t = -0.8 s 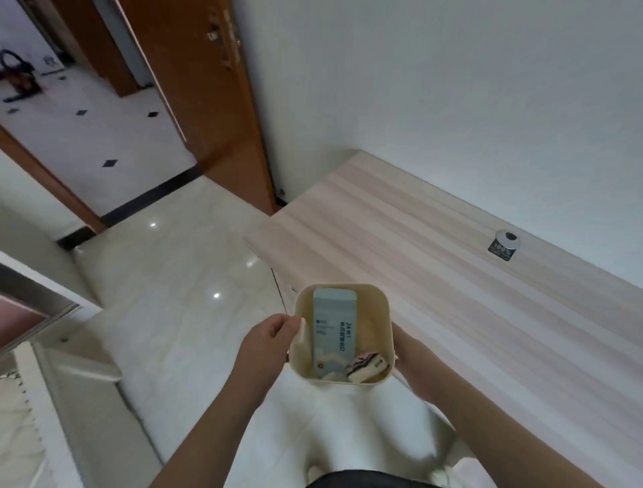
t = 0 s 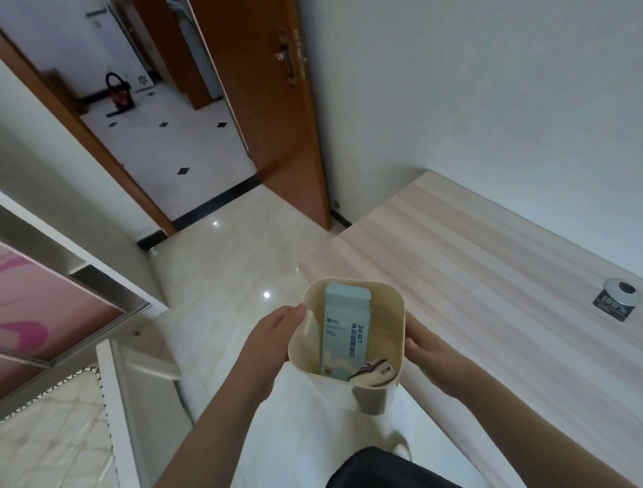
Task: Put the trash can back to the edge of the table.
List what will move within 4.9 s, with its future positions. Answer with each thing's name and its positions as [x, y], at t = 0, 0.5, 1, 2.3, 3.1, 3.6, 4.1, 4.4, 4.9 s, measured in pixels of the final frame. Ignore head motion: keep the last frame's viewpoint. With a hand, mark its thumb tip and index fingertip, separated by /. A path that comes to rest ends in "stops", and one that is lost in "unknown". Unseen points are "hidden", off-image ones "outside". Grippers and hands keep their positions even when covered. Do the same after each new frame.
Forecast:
small cream trash can with trash inside: [350, 340] [319, 295] [222, 247] [251, 151] [285, 115] [312, 110] [377, 135] [405, 138] [427, 149]
left hand: [305, 305]/[310, 332] [274, 277]/[288, 293] [194, 270]/[205, 257] [230, 158]/[230, 143] [268, 109]/[273, 105] [300, 102]/[309, 98] [369, 126]/[380, 130] [392, 134]/[399, 137] [418, 138]/[419, 146]
right hand: [389, 336]/[371, 301] [358, 255]/[337, 261] [233, 212]/[230, 236] [279, 126]/[274, 142] [301, 107]/[302, 113] [323, 110]/[328, 113] [392, 138]/[390, 129] [422, 138]/[420, 134] [444, 154]/[439, 158]

